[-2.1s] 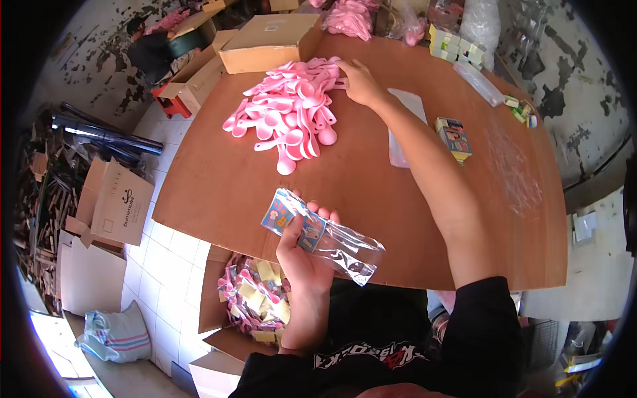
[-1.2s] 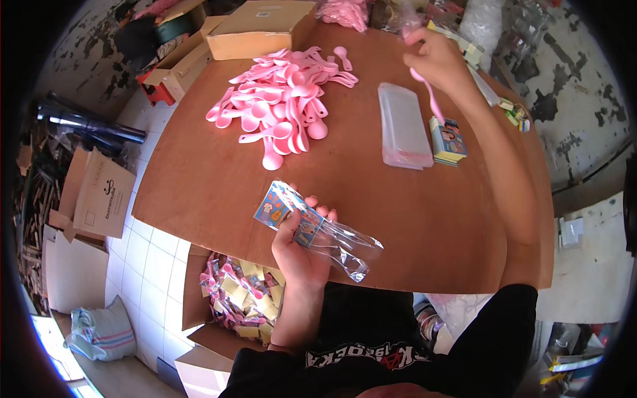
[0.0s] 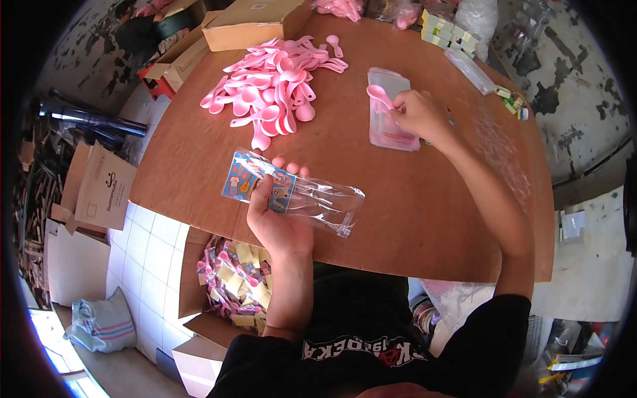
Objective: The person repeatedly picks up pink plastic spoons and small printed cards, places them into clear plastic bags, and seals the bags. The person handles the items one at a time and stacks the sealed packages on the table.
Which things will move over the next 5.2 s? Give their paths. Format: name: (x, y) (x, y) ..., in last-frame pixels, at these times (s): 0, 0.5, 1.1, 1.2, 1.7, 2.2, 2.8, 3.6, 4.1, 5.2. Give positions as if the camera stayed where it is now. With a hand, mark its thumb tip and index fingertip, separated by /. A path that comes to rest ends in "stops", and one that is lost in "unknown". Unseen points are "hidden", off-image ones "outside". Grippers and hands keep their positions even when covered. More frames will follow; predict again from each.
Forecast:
clear plastic bag: (295, 193) (277, 191) (307, 193) (314, 189) (463, 127) (402, 171) (395, 207) (415, 216) (408, 225) (408, 177)
blue printed card with yellow back: (259, 182) (242, 184) (273, 179) (282, 176) (434, 127) (387, 197) (384, 241) (396, 250) hidden (407, 197)
pink plastic spoon: (386, 102) (367, 181) (343, 201) (338, 199) (446, 130) (398, 181) (385, 219) (401, 232) hidden (411, 175)
left hand: (265, 179)/(264, 157) (243, 178)/(240, 158) (281, 176)/(286, 153) (288, 177)/(292, 152) (297, 173)/(322, 154) (390, 189)/(362, 138) (379, 186)/(386, 168) (393, 208)/(406, 182) (389, 207)/(407, 185) (391, 189)/(371, 129)
right hand: (395, 114)/(399, 110) (381, 193)/(380, 194) (375, 212)/(358, 181) (377, 212)/(355, 180) (487, 100)/(474, 94) (414, 141)/(415, 150) (411, 175)/(415, 166) (446, 184)/(442, 179) (431, 185)/(430, 184) (427, 165)/(428, 157)

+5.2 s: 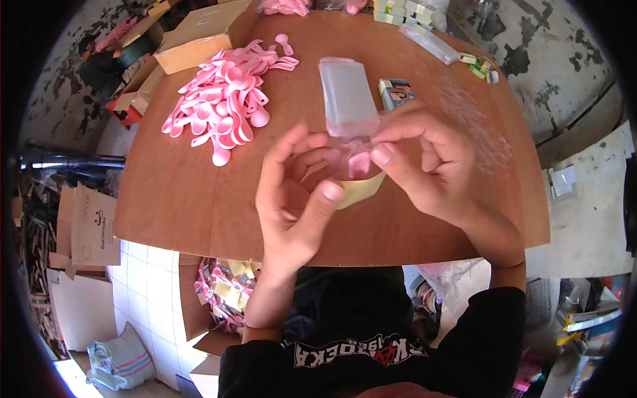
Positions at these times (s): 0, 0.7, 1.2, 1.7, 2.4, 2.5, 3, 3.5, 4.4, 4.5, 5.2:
clear plastic bag: (355, 167) (341, 183) (341, 211) (339, 211) (250, 282) hidden hidden hidden hidden hidden hidden
blue printed card with yellow back: (357, 189) (342, 205) (341, 224) (338, 223) hidden hidden hidden hidden hidden hidden hidden
pink plastic spoon: (358, 165) (338, 173) (333, 182) (334, 185) hidden hidden hidden hidden hidden hidden hidden
clear plastic bag: hidden hidden hidden hidden (346, 95) (346, 95) (345, 96) (345, 97) (256, 183) (255, 184) (233, 191)
blue printed card with yellow back: (398, 93) (398, 93) (398, 93) (398, 93) (398, 93) (398, 93) (398, 93) (398, 93) (398, 93) (390, 98) (266, 194)
left hand: (340, 184)/(307, 125) (319, 167)/(328, 153) (302, 182)/(316, 174) (307, 188)/(318, 182) (252, 291)/(247, 273) (267, 291)/(267, 276) (314, 311)/(327, 306) (333, 242)/(331, 219) (276, 182)/(273, 159) (276, 182)/(273, 159) (253, 182)/(247, 163)
right hand: (374, 150)/(374, 142) (365, 164)/(355, 156) (370, 176)/(359, 180) (367, 186)/(359, 184) (367, 118)/(373, 114) (360, 123)/(368, 119) (362, 113)/(368, 111) (363, 119)/(369, 121) (418, 118)/(412, 109) (422, 112)/(419, 106) (361, 216)/(343, 171)

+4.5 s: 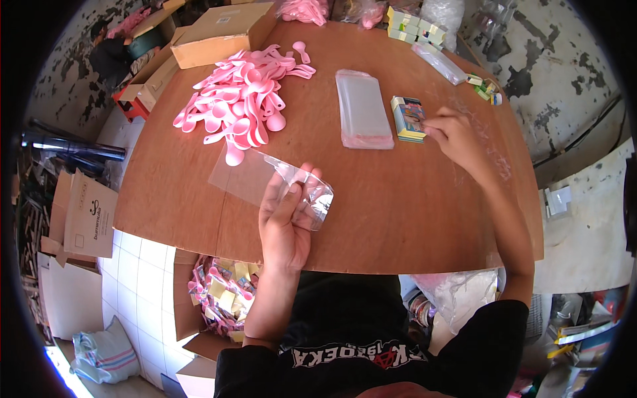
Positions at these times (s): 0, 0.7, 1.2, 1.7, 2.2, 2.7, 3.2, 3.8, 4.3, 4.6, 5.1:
clear plastic bag: (272, 186) (247, 191) (246, 190) (247, 193) (251, 192) (274, 183) (308, 189) (331, 204) (321, 203) (324, 204) (311, 213)
blue printed card with yellow back: (410, 115) (301, 195) (287, 220) (308, 205) (324, 194) (324, 203) (314, 190) (326, 204) (323, 208) (314, 205) (293, 207)
left hand: (293, 186)/(290, 164) (269, 185)/(263, 165) (272, 184)/(267, 165) (286, 188)/(274, 167) (286, 186)/(271, 170) (315, 187)/(305, 168) (337, 200)/(342, 184) (315, 193)/(323, 173) (293, 195)/(284, 168) (305, 197)/(299, 170) (304, 202)/(297, 174)
right hand: (431, 130)/(428, 123) (376, 224)/(361, 180) (362, 252)/(342, 208) (362, 203)/(358, 184) (364, 201)/(360, 188) (357, 209)/(353, 197) (353, 206)/(351, 189) (355, 208)/(350, 205) (353, 215)/(348, 214) (353, 211)/(350, 214) (348, 210)/(352, 178)

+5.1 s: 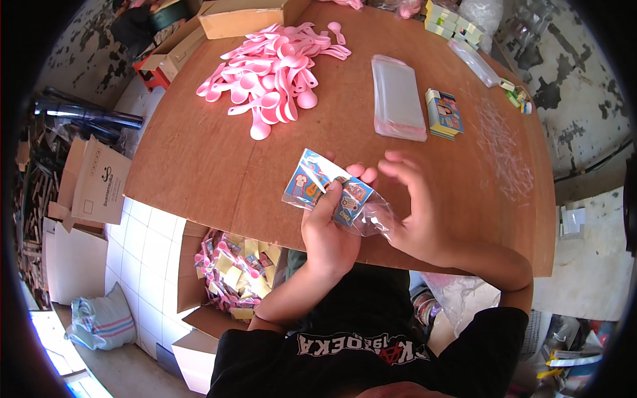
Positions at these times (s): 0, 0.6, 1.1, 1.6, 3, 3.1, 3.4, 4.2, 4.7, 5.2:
clear plastic bag: (338, 197) (308, 195) (308, 191) (301, 177) (421, 165) (420, 171) (403, 208) (422, 220) (418, 183) (424, 188)
blue printed card with yellow back: (327, 189) (276, 183) (280, 180) (268, 168) hidden hidden (393, 243) (392, 253) (398, 222) (406, 225)
pink plastic spoon: (336, 32) (336, 32) (339, 30) (369, 46) (423, 167) (420, 174) (403, 216) (412, 235) (410, 205) (419, 211)
thin clear adhesive backing strip: hidden hidden hidden hidden hidden hidden hidden (441, 193) (480, 175) (466, 186)
left hand: (332, 185)/(327, 155) (269, 173)/(275, 154) (273, 169)/(281, 150) (252, 157)/(273, 143) (361, 173)/(337, 129) (379, 180)/(353, 130) (402, 187)/(405, 168) (413, 206)/(424, 197) (404, 168)/(407, 152) (414, 177)/(417, 162)
right hand: (377, 199)/(386, 167) (360, 53)/(359, 48) (344, 39)/(353, 39) (401, 50)/(398, 41) (445, 161)/(437, 153) (444, 168)/(435, 161) (429, 192)/(422, 185) (450, 192)/(451, 190) (502, 132)/(501, 121) (473, 205)/(472, 180)

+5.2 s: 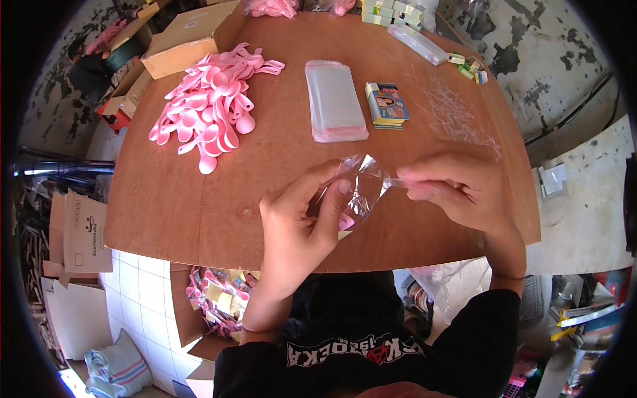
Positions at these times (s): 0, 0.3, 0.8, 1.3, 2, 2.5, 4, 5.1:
clear plastic bag: (356, 193) (361, 197) (329, 198) (337, 192) (312, 177) (306, 173) (313, 212) hidden
blue printed card with yellow back: (343, 234) (347, 238) (325, 226) (328, 216) (321, 203) (316, 203) (314, 222) hidden
pink plastic spoon: (345, 221) (349, 227) (324, 212) (330, 202) (322, 187) (323, 172) (320, 189) hidden
left hand: (342, 184)/(344, 168) (344, 188)/(348, 171) (306, 180)/(305, 161) (306, 187)/(306, 174) (324, 199)/(276, 143) (321, 194)/(301, 158) (291, 193)/(293, 185) (234, 285)/(227, 267)
right hand: (410, 200)/(403, 174) (408, 221)/(404, 200) (480, 96)/(467, 98) (479, 110)/(476, 100) (328, 186)/(322, 167) (330, 164)/(321, 157) (334, 200)/(325, 185) (354, 130)/(352, 124)

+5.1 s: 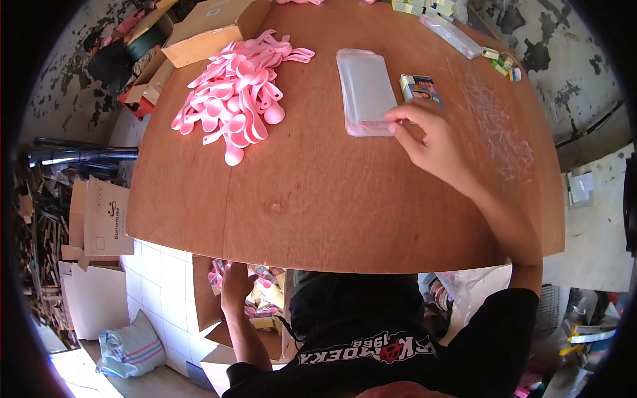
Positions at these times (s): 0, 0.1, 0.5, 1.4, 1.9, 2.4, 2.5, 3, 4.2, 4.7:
clear plastic bag: (366, 92) (366, 92) (365, 92) (367, 90) (333, 137) (287, 191) (291, 193) (282, 197) (271, 201) (266, 203)
blue printed card with yellow back: (422, 90) (422, 90) (422, 90) (422, 90) (422, 90) (422, 90) (422, 90) (418, 103) (324, 235) (310, 257)
left hand: (258, 275)/(251, 256) (266, 279)/(262, 269) (314, 323)/(323, 320) (375, 248)/(376, 229) (340, 197)/(341, 161) (313, 188)/(327, 168) (313, 189)/(325, 168) (314, 190)/(315, 166) (308, 187)/(315, 164) (318, 192)/(322, 166)
right hand: (392, 126)/(390, 120) (382, 117)/(386, 109) (383, 105)/(385, 103) (392, 99)/(391, 100) (376, 171)/(375, 163) (418, 104)/(431, 100) (430, 98)/(446, 101) (443, 101)/(454, 109) (399, 181)/(390, 175) (378, 205)/(372, 199)

